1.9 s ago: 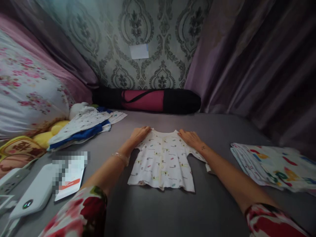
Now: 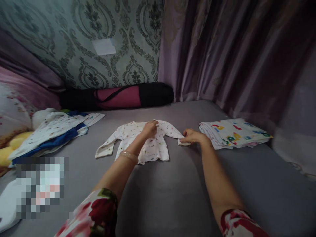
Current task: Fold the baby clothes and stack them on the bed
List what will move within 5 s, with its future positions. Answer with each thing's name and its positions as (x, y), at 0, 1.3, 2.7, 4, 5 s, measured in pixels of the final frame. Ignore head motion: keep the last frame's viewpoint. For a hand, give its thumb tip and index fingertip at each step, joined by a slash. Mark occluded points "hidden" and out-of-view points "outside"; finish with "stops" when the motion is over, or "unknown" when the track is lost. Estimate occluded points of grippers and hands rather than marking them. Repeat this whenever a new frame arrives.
left hand: (155, 127)/(158, 124) (164, 127)/(164, 123) (168, 129)/(165, 123) (106, 144)/(102, 142) (84, 145)/(89, 143)
right hand: (181, 141)/(183, 137) (192, 125)/(191, 125) (169, 128)/(173, 124) (161, 125)/(162, 122) (119, 133)/(122, 127)

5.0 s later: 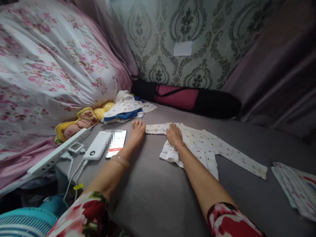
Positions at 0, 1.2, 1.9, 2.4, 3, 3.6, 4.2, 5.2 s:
left hand: (142, 128)/(145, 128) (151, 122)/(151, 120) (156, 127)/(153, 123) (147, 124)/(144, 120) (160, 148)/(157, 149) (167, 159)/(160, 158) (168, 150)/(158, 158) (203, 162)/(201, 164)
right hand: (168, 130)/(170, 125) (172, 127)/(173, 123) (172, 128)/(173, 123) (177, 124)/(176, 120) (224, 172)/(222, 177) (218, 177)/(225, 187) (219, 174)/(222, 181) (225, 156)/(221, 153)

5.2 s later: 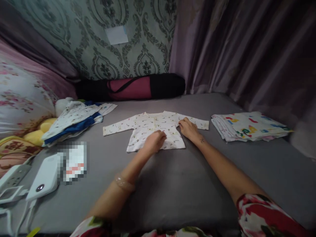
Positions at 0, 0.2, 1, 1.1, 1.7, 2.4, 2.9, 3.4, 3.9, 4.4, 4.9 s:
left hand: (164, 137)/(165, 139) (180, 138)/(178, 135) (199, 165)/(195, 150) (202, 176)/(199, 158) (131, 136)/(133, 137) (131, 127)/(130, 131) (133, 126)/(131, 128) (132, 126)/(129, 126) (149, 137)/(147, 128) (149, 150)/(149, 145) (156, 153)/(154, 150)
right hand: (181, 125)/(179, 124) (182, 124)/(179, 124) (162, 127)/(163, 121) (161, 129)/(162, 122) (162, 153)/(158, 143) (150, 153)/(151, 152) (155, 152)/(152, 154) (155, 152)/(152, 155) (157, 154)/(154, 157) (159, 150)/(155, 146) (159, 138)/(158, 141)

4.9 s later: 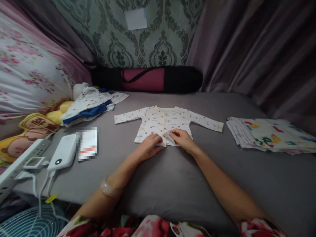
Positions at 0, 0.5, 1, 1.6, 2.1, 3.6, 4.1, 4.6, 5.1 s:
left hand: (164, 148)/(162, 145) (162, 146)/(164, 147) (157, 137)/(162, 133) (170, 133)/(167, 124) (164, 142)/(163, 134) (163, 133)/(155, 124) (155, 127)/(153, 124) (151, 125)/(148, 119) (155, 127)/(156, 126)
right hand: (169, 134)/(167, 136) (166, 141)/(162, 142) (167, 144)/(160, 146) (172, 134)/(172, 125) (174, 155)/(166, 148) (147, 114)/(149, 109) (150, 107)/(151, 104) (172, 128)/(174, 121) (167, 155)/(164, 144)

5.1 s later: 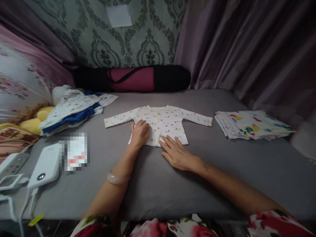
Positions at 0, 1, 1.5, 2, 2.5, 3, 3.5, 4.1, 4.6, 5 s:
right hand: (162, 154)/(158, 143) (183, 152)/(176, 145) (211, 120)/(210, 118) unknown

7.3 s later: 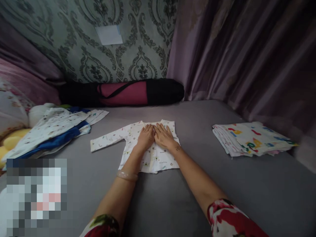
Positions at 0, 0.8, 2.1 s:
left hand: (154, 132)/(153, 126) (152, 133)/(148, 126) (97, 141)/(92, 143)
right hand: (155, 134)/(154, 126) (165, 129)/(171, 123) (143, 132)/(144, 128)

